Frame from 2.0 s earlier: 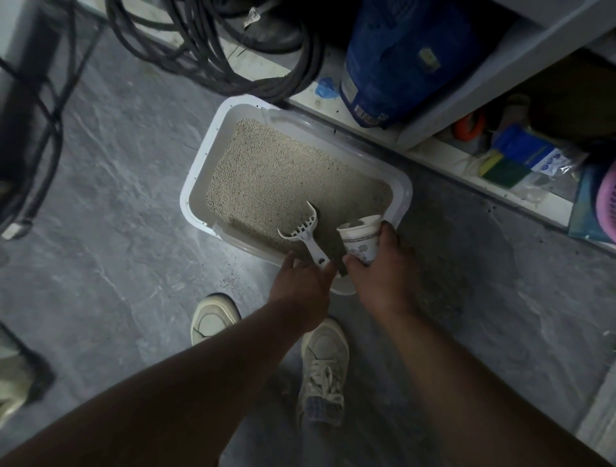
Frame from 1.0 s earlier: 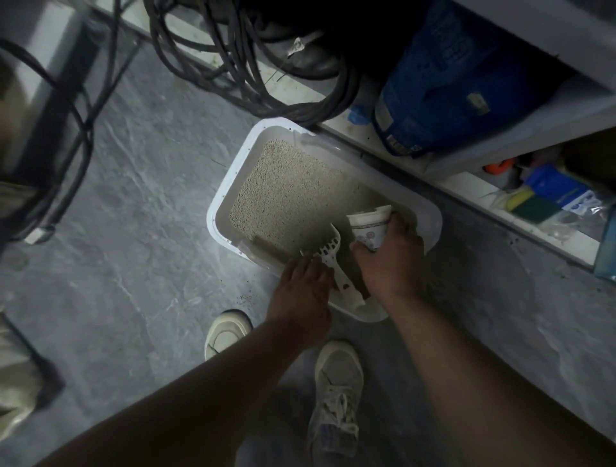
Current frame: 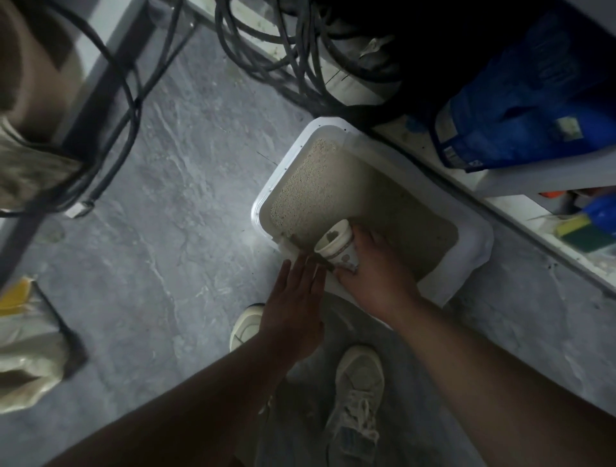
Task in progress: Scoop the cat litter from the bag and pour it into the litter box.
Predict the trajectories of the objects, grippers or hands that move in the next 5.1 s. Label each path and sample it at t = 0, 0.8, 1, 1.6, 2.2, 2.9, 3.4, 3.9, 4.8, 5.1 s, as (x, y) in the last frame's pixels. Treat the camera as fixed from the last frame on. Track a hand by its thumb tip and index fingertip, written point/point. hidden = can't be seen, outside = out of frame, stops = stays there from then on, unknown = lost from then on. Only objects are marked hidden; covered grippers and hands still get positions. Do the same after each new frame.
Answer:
white paper cup: (339, 246) (311, 240) (311, 240) (348, 200) (336, 220) (310, 231) (374, 226) (367, 252) (219, 378) (111, 403)
left hand: (318, 318)/(319, 265) (310, 326)/(310, 277) (311, 323)/(310, 277) (314, 326)/(313, 275) (319, 323)/(316, 269) (325, 323)/(318, 264) (323, 321)/(319, 264) (330, 313)/(322, 255) outside/(167, 413) outside/(30, 456)
right hand: (335, 268)/(351, 228) (302, 266)/(314, 226) (297, 263)/(314, 222) (327, 221)/(352, 201) (326, 239)/(350, 207) (305, 252)/(320, 205) (360, 241)/(386, 228) (363, 283)/(391, 243) outside/(199, 391) outside/(70, 432)

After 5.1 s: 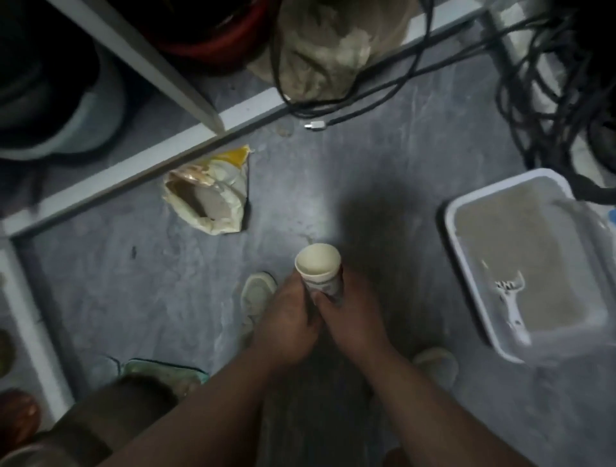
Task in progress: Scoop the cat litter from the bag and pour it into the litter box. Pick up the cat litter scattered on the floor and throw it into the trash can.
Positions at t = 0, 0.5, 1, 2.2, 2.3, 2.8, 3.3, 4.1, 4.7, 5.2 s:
white paper cup: (321, 270) (219, 221) (218, 214) (219, 210) (219, 210) (219, 210) (219, 210) hidden hidden hidden
left hand: (324, 302)/(321, 266) (211, 236)/(209, 237) (207, 215)/(207, 221) (307, 291)/(310, 284) (325, 310)/(329, 299) (390, 321)/(395, 306) (393, 305)/(398, 286) (392, 276)/(402, 253) (404, 281)/(408, 261) (384, 247)/(396, 255)
right hand: (316, 295)/(333, 269) (192, 229)/(209, 216) (215, 212)/(217, 211) (344, 313)/(345, 311) (363, 332)/(365, 328) (435, 368)/(440, 357) (419, 336)/(429, 327) (401, 290)/(419, 275) (413, 299)/(421, 290) (418, 285)/(422, 281)

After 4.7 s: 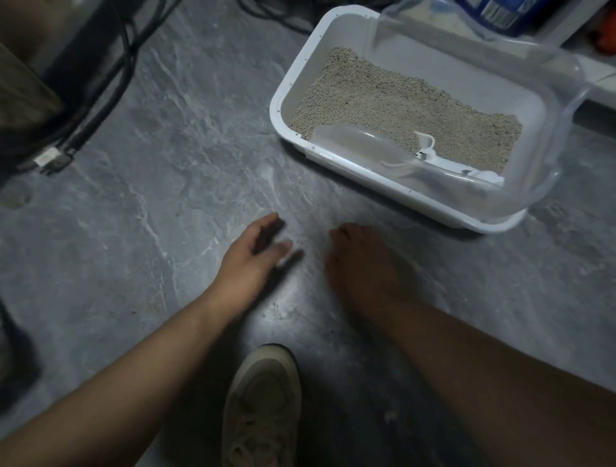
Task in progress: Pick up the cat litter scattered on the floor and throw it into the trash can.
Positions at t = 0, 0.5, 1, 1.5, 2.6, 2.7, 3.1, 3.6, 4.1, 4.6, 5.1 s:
left hand: (290, 242)/(281, 216) (227, 222)/(264, 224) (207, 218)/(244, 220) (212, 213)/(250, 216) (208, 211)/(245, 214) (207, 211)/(244, 214) (213, 212)/(250, 217) (214, 214)/(251, 218) (219, 216)/(254, 220) (234, 225)/(264, 234) (260, 220)/(289, 232)
right hand: (334, 259)/(336, 240) (321, 236)/(327, 229) (312, 309)/(314, 304) (312, 320)/(310, 303) (272, 298)/(283, 259) (282, 294)/(295, 256) (295, 292)/(310, 257) (298, 287)/(313, 255) (304, 284)/(319, 247) (319, 272)/(345, 240) (324, 268)/(334, 246)

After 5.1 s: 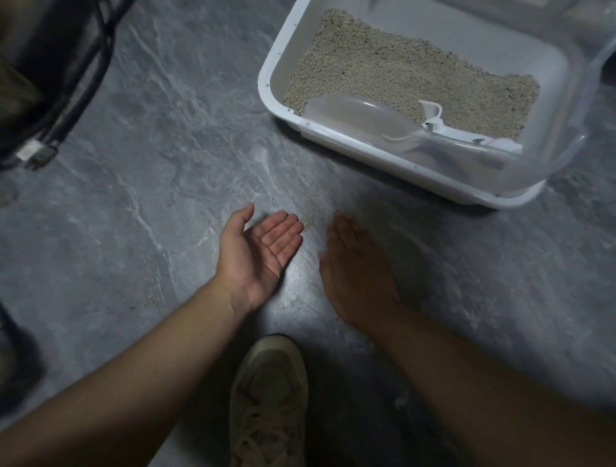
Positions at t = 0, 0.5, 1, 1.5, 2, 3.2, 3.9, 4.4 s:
small bunch of cat litter granules: (309, 222) (309, 222) (309, 222) (309, 222) hidden (225, 243) (212, 242) (214, 244)
left hand: (255, 207)/(287, 217) (237, 214)/(264, 220) (267, 208)/(292, 217) (245, 213)/(272, 218) (234, 206)/(268, 211) (227, 206)/(259, 200) (202, 203)/(232, 193) (204, 202)/(238, 195)
right hand: (325, 254)/(336, 230) (332, 246)/(329, 238) (330, 228)/(324, 212) (302, 227)/(310, 210) (314, 216)/(303, 212) (265, 259)/(263, 248) (276, 269)/(282, 228) (282, 256)/(293, 216)

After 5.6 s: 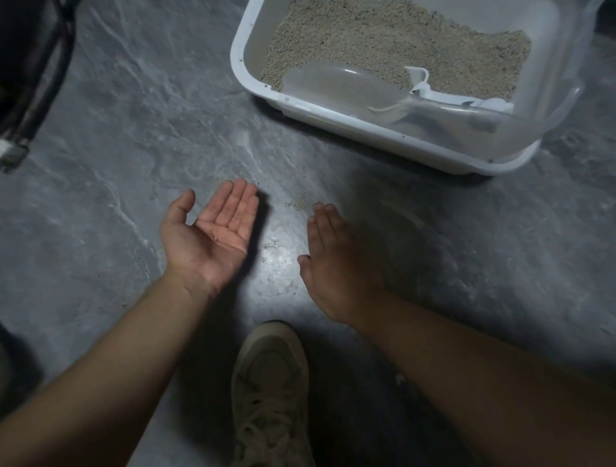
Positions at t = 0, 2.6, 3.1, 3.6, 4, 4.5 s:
left hand: (200, 191)/(238, 187) (219, 191)/(256, 184) (196, 198)/(230, 188) (201, 199)/(235, 192) (196, 197)/(231, 189) (193, 197)/(229, 189)

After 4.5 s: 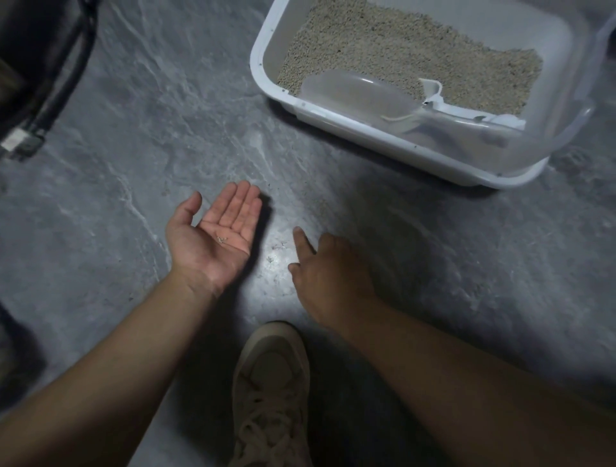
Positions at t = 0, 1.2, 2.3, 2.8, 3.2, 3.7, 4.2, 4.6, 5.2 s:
small bunch of cat litter granules: (220, 240) (237, 242) (235, 236) (244, 237) (232, 234) (216, 231) (199, 231) (217, 228) (221, 230)
left hand: (207, 195)/(241, 189) (228, 197)/(261, 195) (226, 193)/(257, 190) (236, 192)/(272, 192) (231, 192)/(270, 189) (204, 187)/(234, 179) (183, 187)/(213, 179) (203, 185)/(235, 178) (211, 186)/(242, 179)
right hand: (292, 262)/(300, 223) (336, 232)/(343, 213) (319, 198)/(306, 190) (256, 227)/(264, 224) unknown

